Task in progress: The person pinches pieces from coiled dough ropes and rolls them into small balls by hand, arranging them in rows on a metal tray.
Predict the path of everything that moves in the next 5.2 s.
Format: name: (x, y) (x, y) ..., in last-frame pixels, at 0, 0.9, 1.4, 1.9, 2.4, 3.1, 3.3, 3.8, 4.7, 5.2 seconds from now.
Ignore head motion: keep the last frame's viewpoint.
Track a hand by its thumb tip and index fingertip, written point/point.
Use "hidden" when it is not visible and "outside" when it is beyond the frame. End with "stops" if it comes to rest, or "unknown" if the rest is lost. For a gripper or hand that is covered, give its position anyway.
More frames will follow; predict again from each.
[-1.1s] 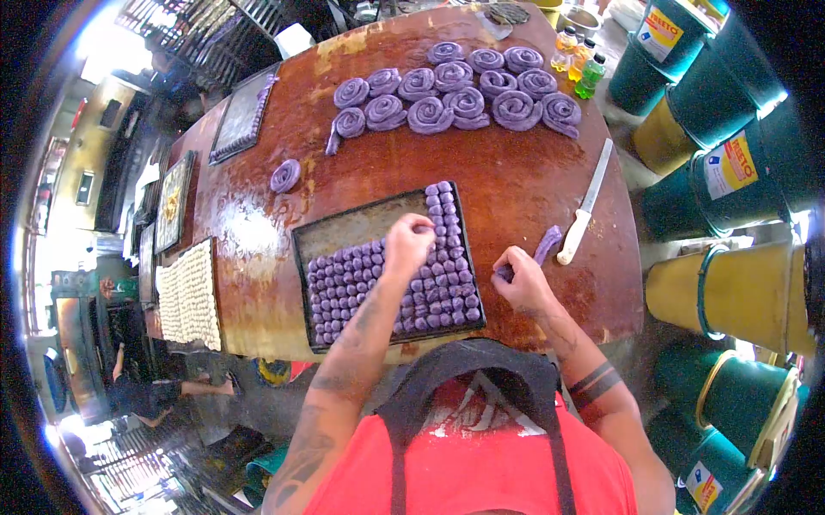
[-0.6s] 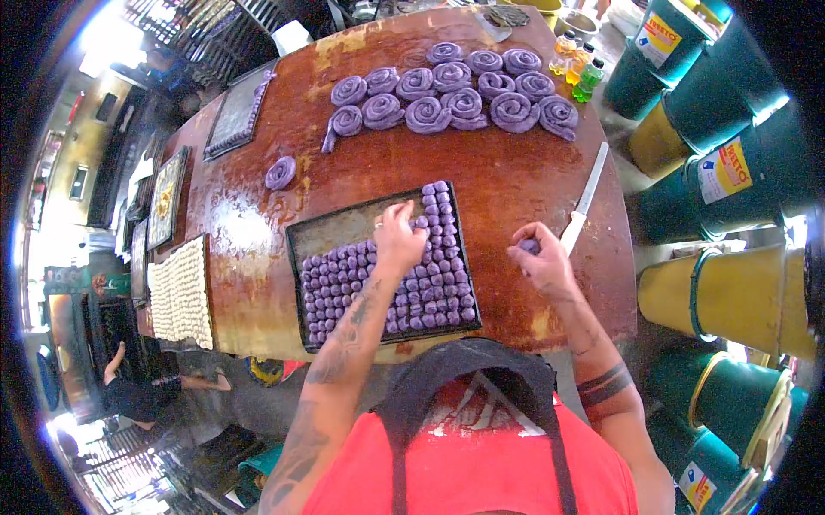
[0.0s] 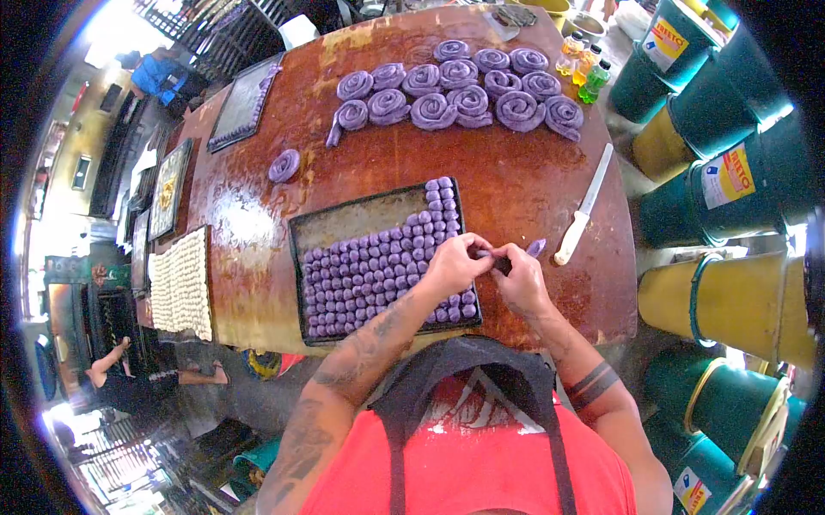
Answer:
short purple dough rope: (511, 257) (523, 253) (495, 267) (526, 267) (508, 259) (520, 264) (520, 258) (505, 255) (517, 262) (495, 256)
left hand: (489, 260)/(486, 252) (507, 253)/(509, 240) (471, 252)/(466, 248) (393, 224)/(386, 213) (502, 256)/(501, 242) (383, 231)/(380, 224) (402, 225)/(400, 204) (491, 254)/(489, 246) (404, 222)/(402, 207) (485, 254)/(480, 242)
right hand: (491, 270)/(497, 257) (506, 251)/(512, 256) (494, 275)/(495, 262) (522, 241)/(520, 247) (505, 255)/(503, 245) (525, 237)/(514, 244) (505, 249)/(512, 254) (501, 258)/(502, 244) (502, 248)/(508, 249) (488, 260)/(490, 249)

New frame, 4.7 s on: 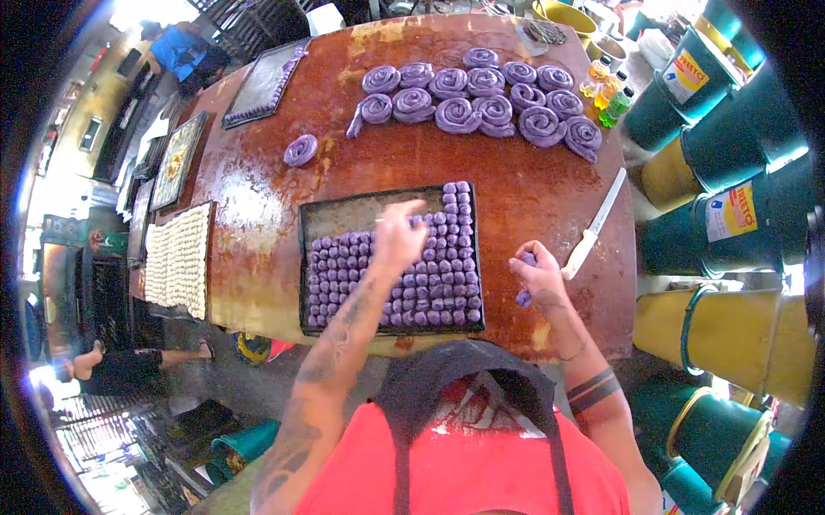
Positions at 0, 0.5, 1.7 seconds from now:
short purple dough rope: (526, 273) (508, 264) (502, 263)
left hand: (420, 221)/(420, 206) (498, 261)/(494, 249) (490, 260)/(486, 248)
right hand: (513, 257)/(518, 259) (501, 267)/(503, 257) (496, 269)/(500, 257)

